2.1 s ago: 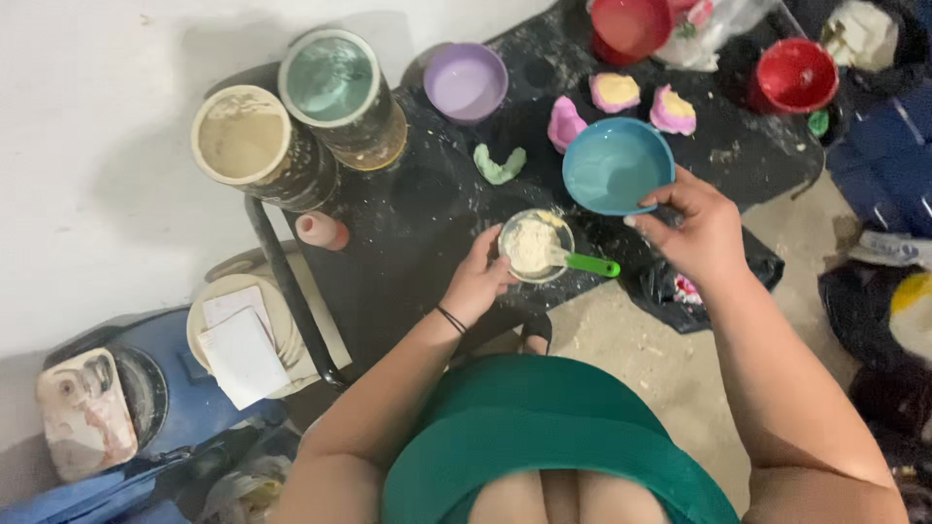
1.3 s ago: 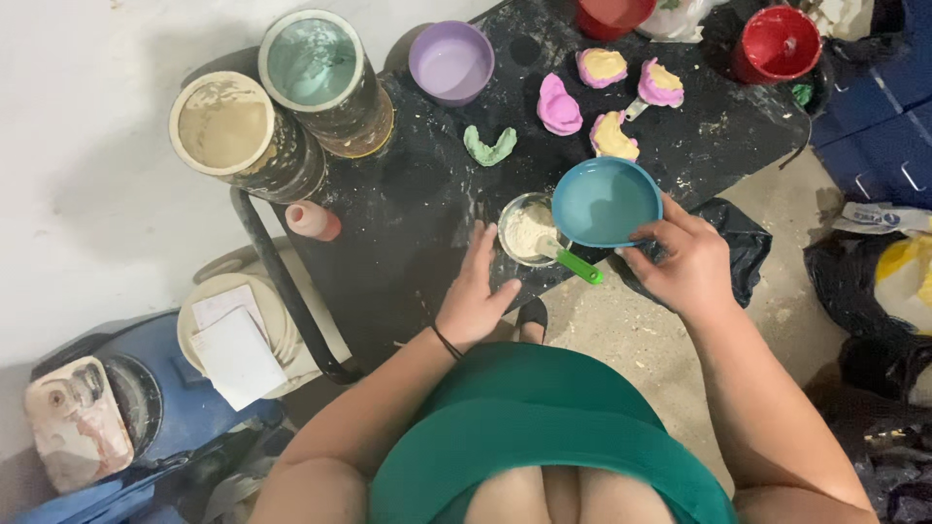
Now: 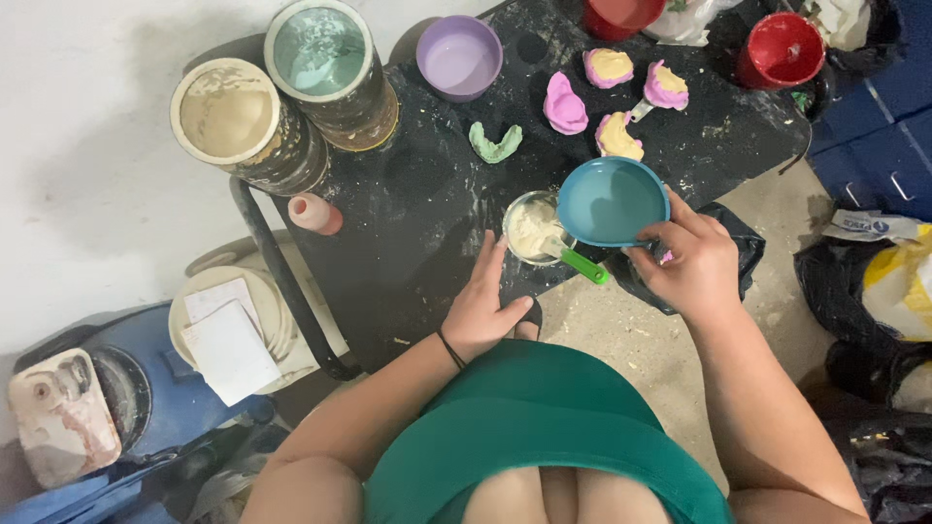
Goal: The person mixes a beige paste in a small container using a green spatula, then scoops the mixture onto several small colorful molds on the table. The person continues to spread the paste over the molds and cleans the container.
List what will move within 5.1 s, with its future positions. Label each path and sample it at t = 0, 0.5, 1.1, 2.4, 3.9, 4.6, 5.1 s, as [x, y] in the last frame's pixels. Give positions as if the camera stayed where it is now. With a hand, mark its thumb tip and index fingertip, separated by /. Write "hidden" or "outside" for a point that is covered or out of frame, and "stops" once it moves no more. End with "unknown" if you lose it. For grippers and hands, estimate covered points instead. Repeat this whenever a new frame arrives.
blue plastic bowl: [613, 201] [604, 136] [540, 10] [548, 32] stops
green spatula: [578, 261] [578, 261] [578, 261] [588, 260] [580, 247] [554, 248] [554, 257]
left hand: [531, 302]/[504, 236] [523, 296]/[492, 232] [483, 283]/[449, 237] [542, 289]/[534, 206] [544, 283]/[532, 211] stops
right hand: [635, 244]/[641, 237] [617, 188]/[630, 179] [547, 59]/[561, 50] [575, 270]/[567, 256] [560, 255]/[556, 248] [528, 255]/[523, 249] [533, 268]/[529, 258]

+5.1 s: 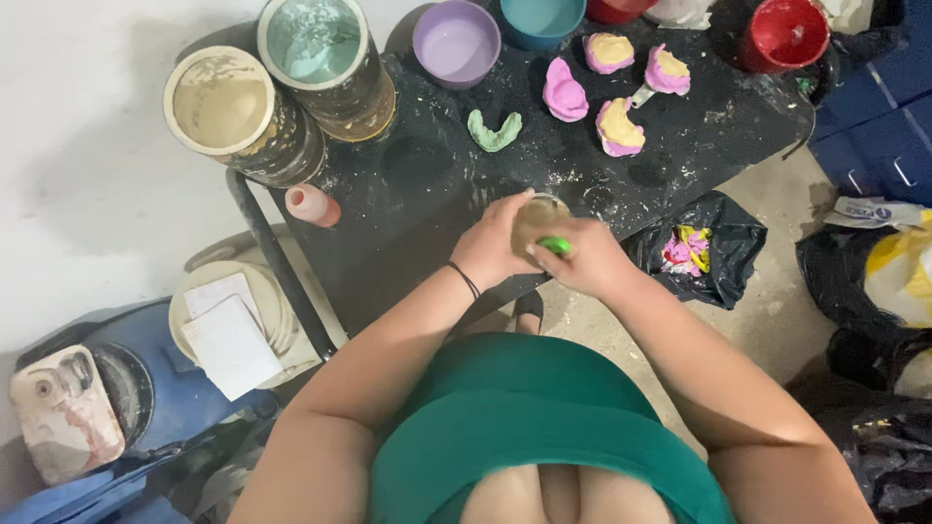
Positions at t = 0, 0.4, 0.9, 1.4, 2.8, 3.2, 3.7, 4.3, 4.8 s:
blue plastic bowl: [542, 13] [542, 13] [542, 13] outside [620, 193] [617, 196] [616, 195] [617, 188] [572, 35]
green spatula: [552, 243] [575, 247] stops
left hand: [548, 264]/[530, 193] [540, 269]/[530, 191] [522, 284]/[497, 207] [499, 297]/[475, 234] [520, 312]/[521, 265] [519, 312]/[521, 266] [521, 312]/[521, 267] [519, 311]/[521, 264] [506, 299]/[500, 253]
right hand: [530, 254]/[527, 245] [586, 248]/[557, 238] [587, 86]/[593, 52] [540, 44]/[558, 34] [634, 240]/[643, 231] [634, 242]/[642, 231] [635, 238]/[642, 231] [636, 236]/[644, 227] [584, 87]/[597, 78]

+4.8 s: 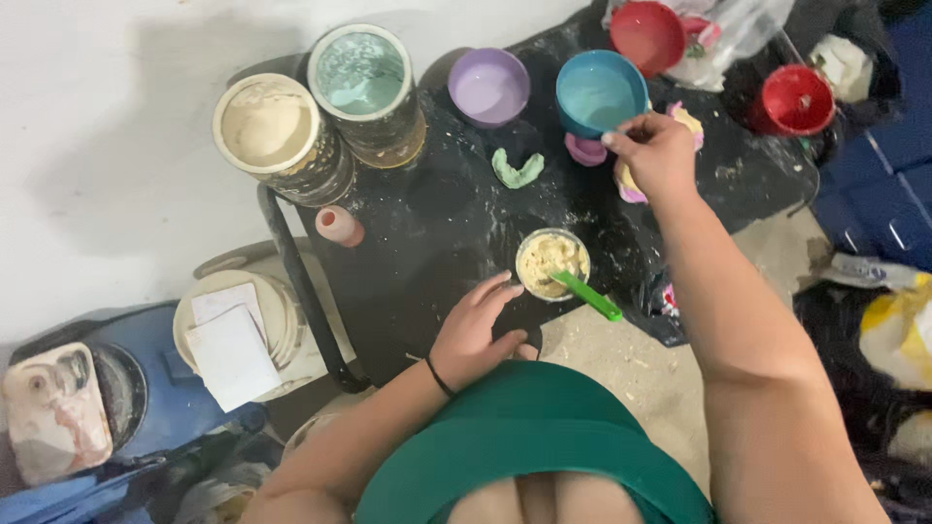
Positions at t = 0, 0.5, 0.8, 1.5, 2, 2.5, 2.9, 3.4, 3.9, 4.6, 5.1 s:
blue plastic bowl: [601, 93] [567, 56] [571, 67] stops
small mixing cup of beige paste: [552, 265] [552, 265] [552, 265] [557, 263] [555, 265] [556, 264] [561, 263] [560, 264] [560, 259] [545, 278] [503, 248]
green spatula: [585, 294] [585, 294] [585, 294] [595, 271] [580, 267] [578, 265] [585, 287] [582, 289] [611, 249] [556, 251] [521, 291]
left hand: [524, 335]/[520, 289] [502, 322]/[492, 280] [529, 310]/[521, 261] [558, 309]/[542, 225] [560, 307]/[542, 227] [562, 301]/[545, 229] [561, 302]/[548, 234] [564, 299]/[546, 230] [558, 305]/[533, 223] [529, 250]/[538, 234] [477, 236]/[480, 207]
right hand: [608, 139]/[620, 132] [564, 93]/[573, 91] [619, 168]/[609, 128] [581, 274]/[574, 259] [561, 277]/[554, 268] [555, 277]/[551, 267] [562, 295]/[561, 284] [558, 293]/[561, 287] [638, 231]/[613, 239] [589, 236]/[590, 238] [536, 305]/[554, 322]

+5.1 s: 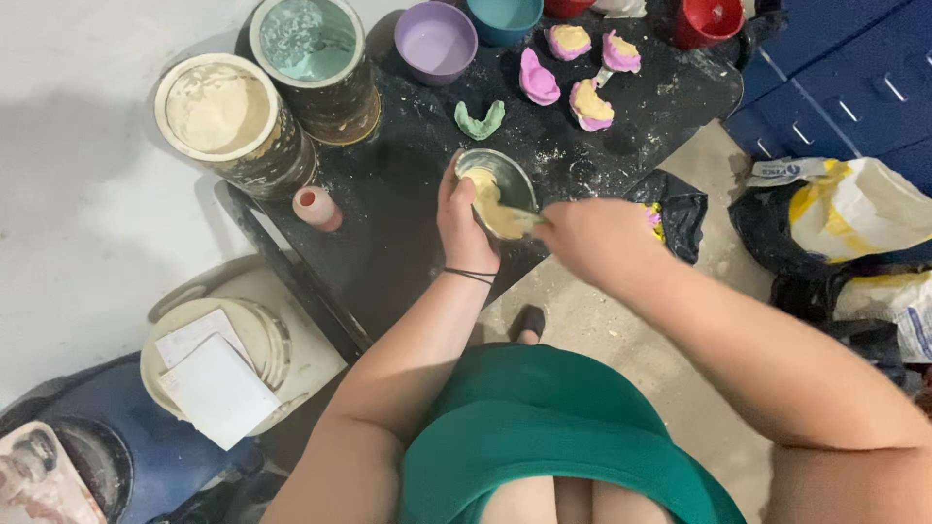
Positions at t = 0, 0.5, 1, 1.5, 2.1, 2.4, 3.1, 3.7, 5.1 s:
small mixing cup of beige paste: [494, 191] [526, 200] [594, 196] [635, 202] [607, 186] [590, 175] [598, 170] stops
green spatula: [527, 220] hidden hidden hidden hidden hidden [637, 144] [635, 154] [649, 175]
left hand: [470, 180]/[462, 156] [494, 183]/[499, 166] [558, 178]/[570, 167] [601, 185]/[612, 177] [576, 166]/[589, 160] [557, 146]/[574, 138] [569, 142]/[587, 139] [568, 147]/[584, 148] [568, 139]/[580, 141]
right hand: [546, 228]/[564, 243] [577, 211]/[590, 222] [684, 167]/[691, 181] [702, 187]/[712, 198] [675, 184]/[686, 196] [667, 182]/[667, 193] [671, 141]/[676, 149] [672, 147]/[676, 165] [672, 182]/[656, 170]

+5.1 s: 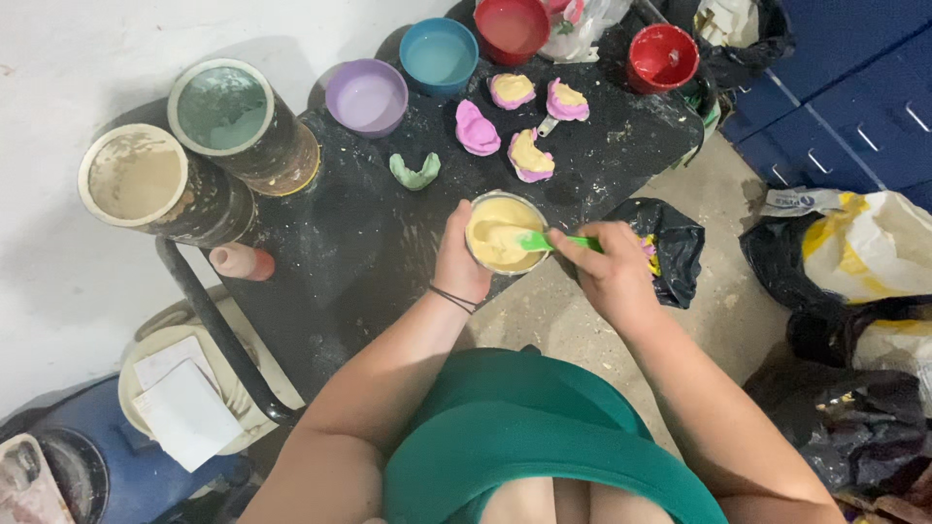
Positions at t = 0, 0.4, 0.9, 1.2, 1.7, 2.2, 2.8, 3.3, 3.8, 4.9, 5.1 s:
small mixing cup of beige paste: [507, 233] [502, 231] [495, 227] [510, 239] [499, 217] [513, 232] [532, 227] [512, 207] [512, 224] [506, 235] [509, 242]
green spatula: [550, 242] [544, 242] [577, 215] [527, 222] [556, 214] [514, 235] [527, 193] [516, 225] [538, 211] [581, 248] [582, 256]
left hand: [472, 201]/[491, 200] [470, 201]/[488, 196] [457, 192]/[480, 187] [458, 202]/[492, 206] [453, 183]/[484, 183] [467, 188]/[506, 195] [500, 200]/[519, 183] [490, 193]/[484, 170] [478, 199]/[491, 185] [462, 203]/[490, 192] [473, 209]/[497, 199]
right hand: [576, 249]/[554, 238] [582, 256]/[573, 245] [602, 240]/[596, 228] [547, 236]/[533, 218] [583, 238]/[577, 225] [557, 224]/[545, 221] [563, 177]/[552, 177] [541, 229]/[553, 236] [573, 215]/[578, 227] [619, 258]/[596, 248] [615, 269]/[606, 251]

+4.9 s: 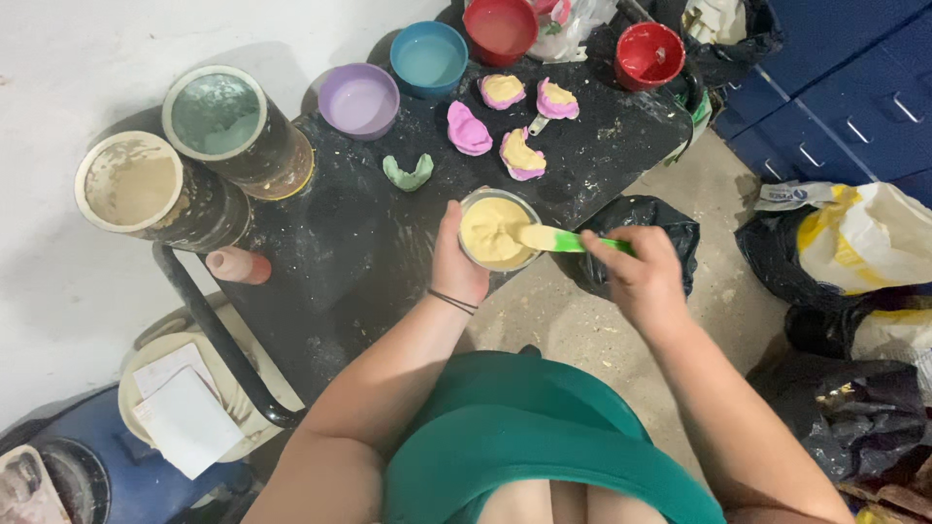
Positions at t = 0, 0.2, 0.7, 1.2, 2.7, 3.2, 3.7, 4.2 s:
green spatula: [572, 242] [573, 249] [566, 256] [568, 226] [575, 226] [563, 233] [552, 240] [534, 255]
pink dental impression mold: [467, 130] [467, 130] [467, 130] [467, 130] [491, 236] [445, 254] [458, 263] [450, 257]
left hand: [454, 199]/[482, 188] [465, 205]/[489, 195] [452, 215]/[473, 200] [470, 253]/[470, 211] [507, 268]/[474, 194] [476, 288]/[422, 217] [489, 293]/[435, 231] [485, 280]/[431, 236]
right hand: [610, 250]/[587, 241] [606, 260]/[596, 243] [588, 268]/[591, 288] [571, 242]/[550, 255] [565, 267]/[560, 263] [581, 246]/[594, 232] [547, 249]/[554, 235] [549, 246]/[545, 244]

